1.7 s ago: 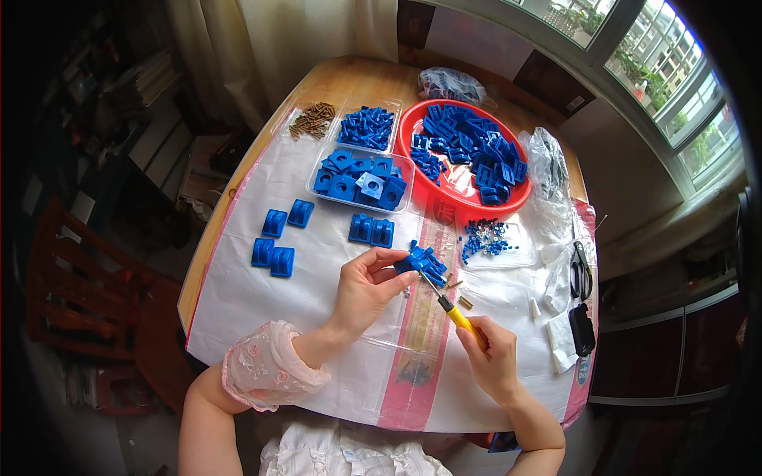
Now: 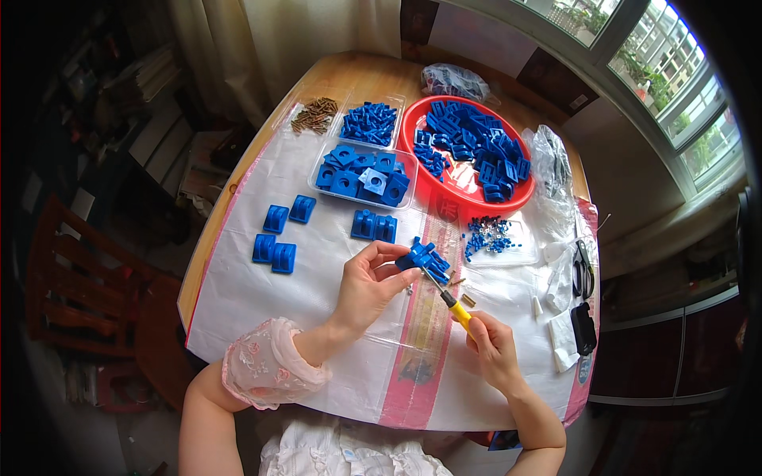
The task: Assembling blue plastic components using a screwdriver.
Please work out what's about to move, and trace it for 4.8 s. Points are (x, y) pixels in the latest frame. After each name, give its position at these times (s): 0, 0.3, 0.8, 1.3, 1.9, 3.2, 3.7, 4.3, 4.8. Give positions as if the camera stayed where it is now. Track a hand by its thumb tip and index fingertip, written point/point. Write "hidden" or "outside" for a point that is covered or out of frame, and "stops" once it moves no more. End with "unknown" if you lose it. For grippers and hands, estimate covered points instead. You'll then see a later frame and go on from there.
yellow-handled screwdriver: (455, 306) (456, 305) (456, 307) (469, 304) (470, 303) (469, 315) (467, 320) stops
blue plastic base with arched ribs: hidden (408, 263) (412, 266) (419, 268) (421, 271) (424, 276) stops
right hand: (469, 321)/(461, 323) (464, 328)/(472, 312) (473, 320)/(461, 321) (477, 325)/(489, 316) (482, 325)/(493, 311) (478, 329)/(471, 327) (476, 328)/(462, 332) (471, 332)/(454, 336) (473, 330)/(453, 338)

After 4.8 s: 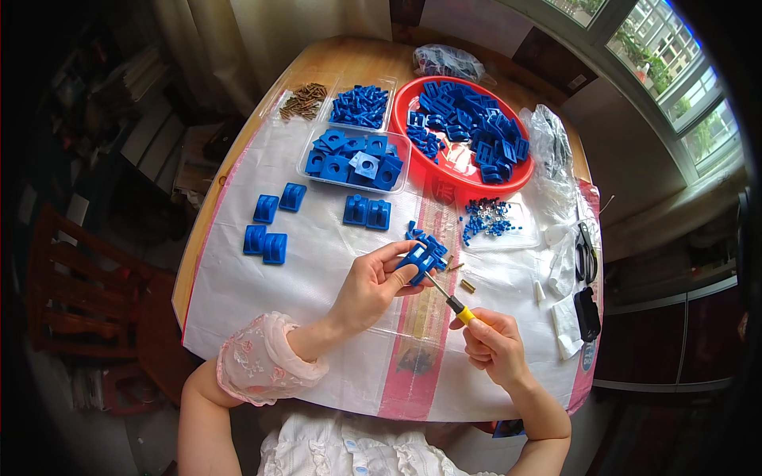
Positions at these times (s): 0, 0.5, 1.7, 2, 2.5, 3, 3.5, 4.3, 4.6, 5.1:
yellow-handled screwdriver: (462, 312) (468, 300) (476, 312) (475, 312) (507, 279) (480, 309) (479, 319) (471, 337) stops
blue plastic base with arched ribs: (416, 264) (420, 263) (424, 278) (425, 278) (419, 266) (445, 319) stops
left hand: (417, 266)/(420, 243) (417, 259)/(422, 246) (425, 277)/(436, 270) (425, 279)/(437, 271) (422, 269)/(423, 254) (443, 337)/(455, 307) (443, 336)/(452, 308) (444, 334)/(455, 309) stops
right hand: (473, 318)/(452, 327) (473, 316)/(469, 306) (481, 322)/(483, 302) (481, 323)/(482, 303) (501, 290)/(511, 281) (449, 328)/(456, 297) (446, 327)/(456, 304) (452, 331)/(452, 319) stops

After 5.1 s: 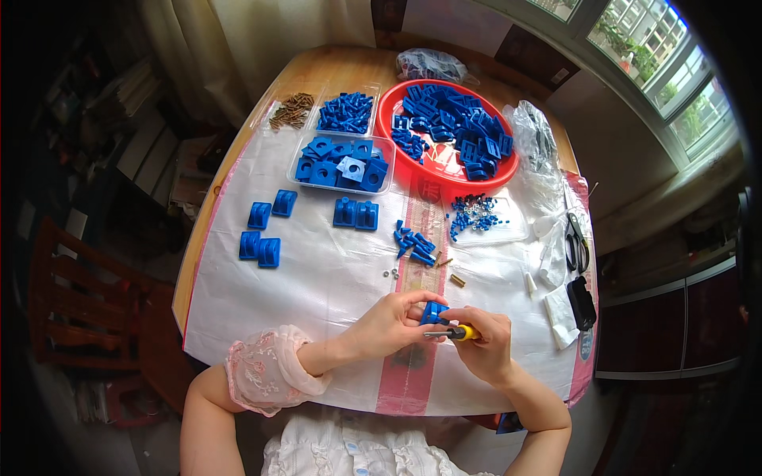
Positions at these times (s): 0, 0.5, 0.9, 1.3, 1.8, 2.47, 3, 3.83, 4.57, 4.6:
yellow-handled screwdriver: (462, 333) (461, 331) (469, 329) (484, 318) (471, 318) (468, 322) (463, 321) (459, 314) (466, 298) (466, 299)
blue plastic base with arched ribs: (433, 314) (433, 314) (434, 310) (378, 246) (317, 209) (324, 212) stops
blue plastic base with arched ribs: (269, 252) (269, 252) (269, 252) (269, 252) hidden hidden (268, 253) (380, 297) (385, 295) (386, 292)
left hand: (440, 328)/(448, 306) (438, 333)/(448, 304) (440, 322)/(449, 303) (403, 253)/(408, 240) (324, 204)/(321, 197) (311, 209)/(306, 194) (268, 269)/(269, 238) (372, 318)/(383, 257) (382, 267)/(398, 284) (383, 265)/(397, 289)
right hand: (448, 327)/(445, 315) (448, 325)/(446, 314) (450, 326)/(461, 289) (465, 312)/(483, 275) (462, 318)/(466, 283) (456, 320)/(455, 296) (460, 325)/(452, 298) (459, 318)/(450, 298) (462, 304)/(457, 285) (461, 304)/(456, 286)

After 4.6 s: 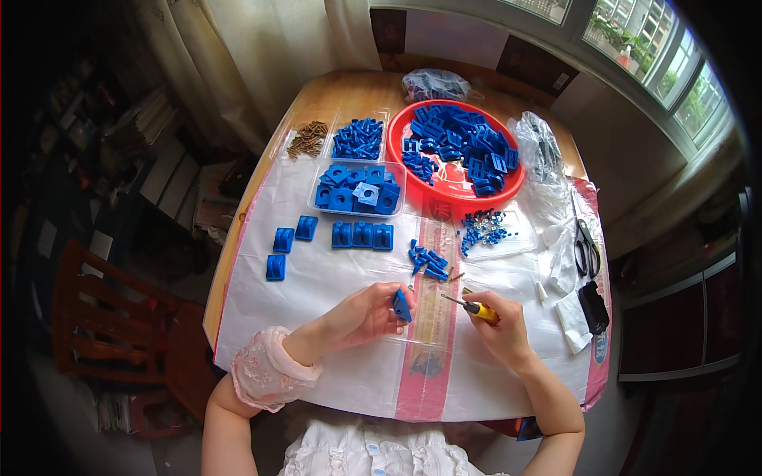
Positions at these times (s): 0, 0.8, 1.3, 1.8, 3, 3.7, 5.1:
yellow-handled screwdriver: (479, 309) (465, 322) (468, 318) (467, 319) stops
blue plastic base with arched ribs: (343, 234) (343, 234) (343, 234) (341, 234) (341, 262) (336, 237) hidden
left hand: (397, 282)/(411, 303) (397, 291)/(407, 302) (394, 307)/(391, 289) (342, 229)/(337, 219) (343, 237)/(331, 245) (338, 232)/(333, 223) (381, 237)/(381, 223)
right hand: (474, 315)/(468, 298) (469, 327)/(458, 311) (471, 324)/(462, 308) (470, 324)/(460, 310) stops

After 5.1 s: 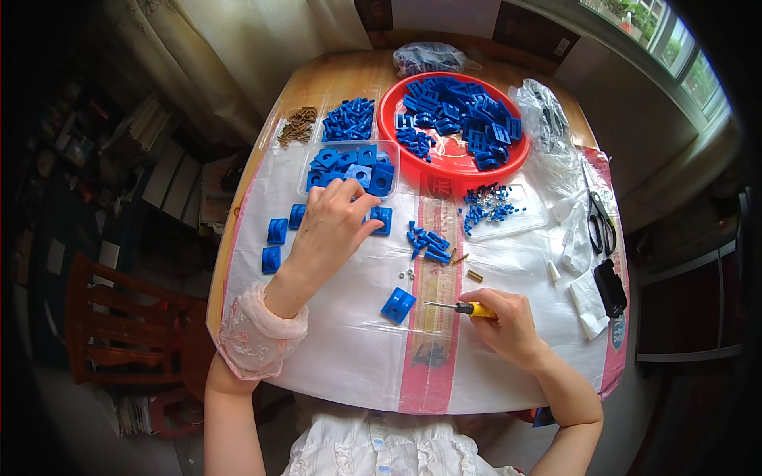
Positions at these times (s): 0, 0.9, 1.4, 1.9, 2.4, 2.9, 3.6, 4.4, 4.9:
yellow-handled screwdriver: (472, 309) (471, 309) (472, 308) (473, 306) (484, 296) (496, 280) (483, 304) (488, 300) (492, 305)
blue plastic base with arched ribs: (398, 306) (398, 306) (398, 306) (398, 306) (426, 307) (425, 304) (428, 305) (431, 305) (441, 312)
small blue plastic lever: hidden hidden hidden hidden hidden (431, 237) (448, 308) (467, 302) (471, 306)
left hand: (377, 220)/(376, 205) (379, 212)/(378, 207) (376, 215)/(377, 205) (396, 324)/(400, 291) (422, 325)/(430, 294) (418, 254)/(424, 250) (448, 314)/(457, 302) (430, 322)/(435, 286) (439, 329)/(447, 299)
right hand: (479, 313)/(466, 299) (475, 313)/(466, 300) (477, 315)/(467, 300) (480, 311)/(467, 297) (484, 302)/(477, 284) (489, 284)/(489, 269) (459, 312)/(464, 306) (467, 308)/(466, 302) (471, 309)/(469, 304)

